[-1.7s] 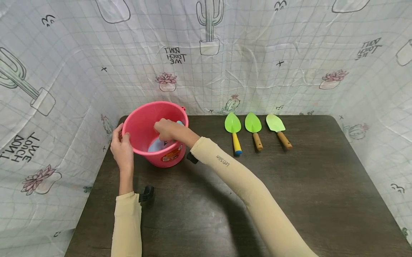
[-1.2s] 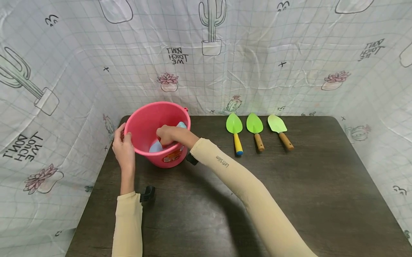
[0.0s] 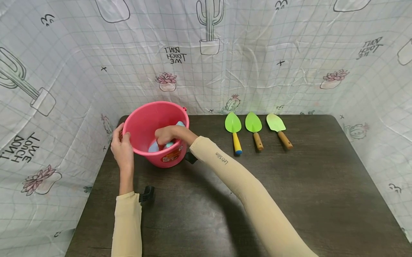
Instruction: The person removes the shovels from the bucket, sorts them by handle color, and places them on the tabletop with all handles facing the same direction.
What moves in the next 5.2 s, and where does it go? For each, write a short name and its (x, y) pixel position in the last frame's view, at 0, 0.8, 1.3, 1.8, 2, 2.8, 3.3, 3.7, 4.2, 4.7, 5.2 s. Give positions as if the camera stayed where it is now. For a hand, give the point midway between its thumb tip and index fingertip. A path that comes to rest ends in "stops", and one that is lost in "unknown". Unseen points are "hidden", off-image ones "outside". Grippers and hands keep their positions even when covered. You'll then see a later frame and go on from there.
light blue shovel with teal-tipped handle: (162, 146) (156, 144) (156, 136) (154, 131) (154, 129) (154, 127) (152, 123) (151, 118) (154, 112) (164, 105) (178, 100)
right hand: (169, 149) (165, 141) (162, 133) (162, 129) (162, 128) (163, 127) (163, 122) (166, 118) (170, 113) (180, 108) (194, 104)

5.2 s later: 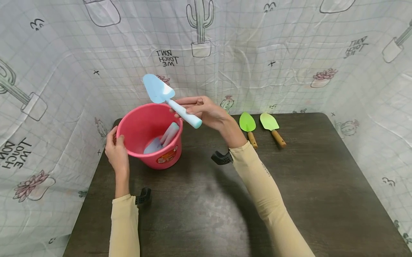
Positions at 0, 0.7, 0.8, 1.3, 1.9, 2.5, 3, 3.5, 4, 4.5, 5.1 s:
light blue shovel with teal-tipped handle: (171, 102) (189, 100) (193, 100) (206, 105) (222, 122) (230, 135) (235, 145) (235, 150) (242, 155) (244, 158) (245, 162)
right hand: (187, 106) (202, 106) (204, 106) (215, 114) (229, 127) (237, 139) (242, 147) (243, 152) (249, 158) (251, 162) (252, 165)

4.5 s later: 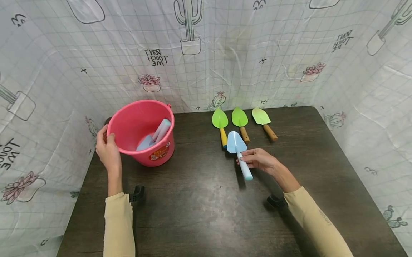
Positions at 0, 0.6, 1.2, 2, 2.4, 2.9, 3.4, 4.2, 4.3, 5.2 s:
light blue shovel with teal-tipped handle: (239, 155) (240, 156) (241, 159) (241, 163) (241, 164) (238, 162) stops
right hand: (246, 158) (247, 161) (248, 164) (250, 167) (250, 167) (251, 159) (245, 145) (216, 122) (214, 120) (197, 116)

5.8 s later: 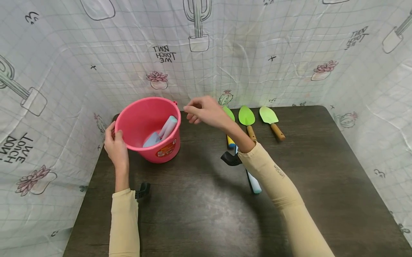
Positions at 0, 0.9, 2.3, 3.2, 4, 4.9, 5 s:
right hand: (192, 112) (170, 111) (160, 116) (160, 121) (165, 127) (168, 132) (168, 130)

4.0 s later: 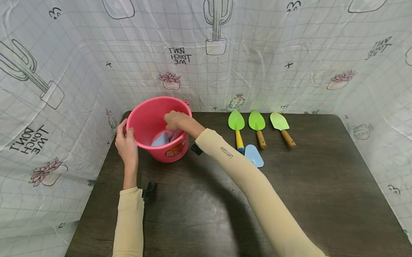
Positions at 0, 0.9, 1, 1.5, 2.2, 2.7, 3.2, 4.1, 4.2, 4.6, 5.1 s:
light blue shovel with teal-tipped handle: (168, 135) (167, 136) (167, 136) (166, 137) (166, 139) (165, 143) (163, 140) (159, 134) (159, 134) (161, 130) (162, 125)
right hand: (176, 128) (178, 133) (178, 132) (173, 131) (174, 137) (174, 143) (169, 139) (168, 130) (169, 129) (172, 127) (174, 123)

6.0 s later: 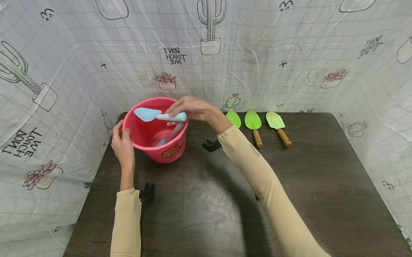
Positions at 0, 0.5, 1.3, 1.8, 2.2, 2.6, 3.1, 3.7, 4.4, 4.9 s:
light blue shovel with teal-tipped handle: (160, 116) (165, 106) (184, 91) (202, 90) (215, 91) (225, 89) (239, 88) (248, 96) (256, 101) (260, 106)
right hand: (174, 115) (181, 104) (201, 91) (221, 90) (234, 90) (244, 91) (253, 95) (260, 107) (269, 112) (273, 116)

